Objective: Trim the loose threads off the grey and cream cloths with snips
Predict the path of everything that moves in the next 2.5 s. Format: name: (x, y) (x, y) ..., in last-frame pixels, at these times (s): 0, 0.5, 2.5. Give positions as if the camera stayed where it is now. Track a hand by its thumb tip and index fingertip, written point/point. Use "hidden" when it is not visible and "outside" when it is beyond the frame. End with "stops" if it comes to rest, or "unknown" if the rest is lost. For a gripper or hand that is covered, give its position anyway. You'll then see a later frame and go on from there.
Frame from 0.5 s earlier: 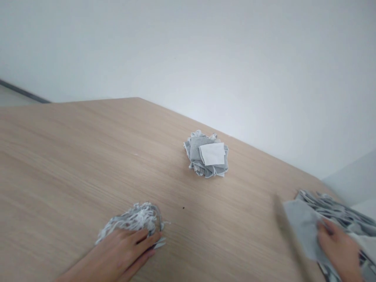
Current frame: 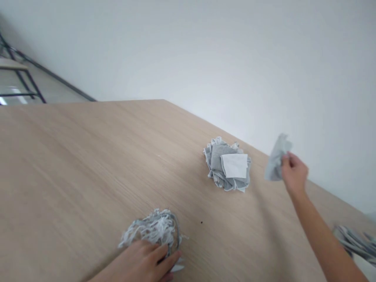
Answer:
light grey cloth: (277, 158) (243, 160) (243, 160)
right hand: (286, 158)/(286, 156) (257, 163)/(258, 158) (200, 216)/(202, 205)

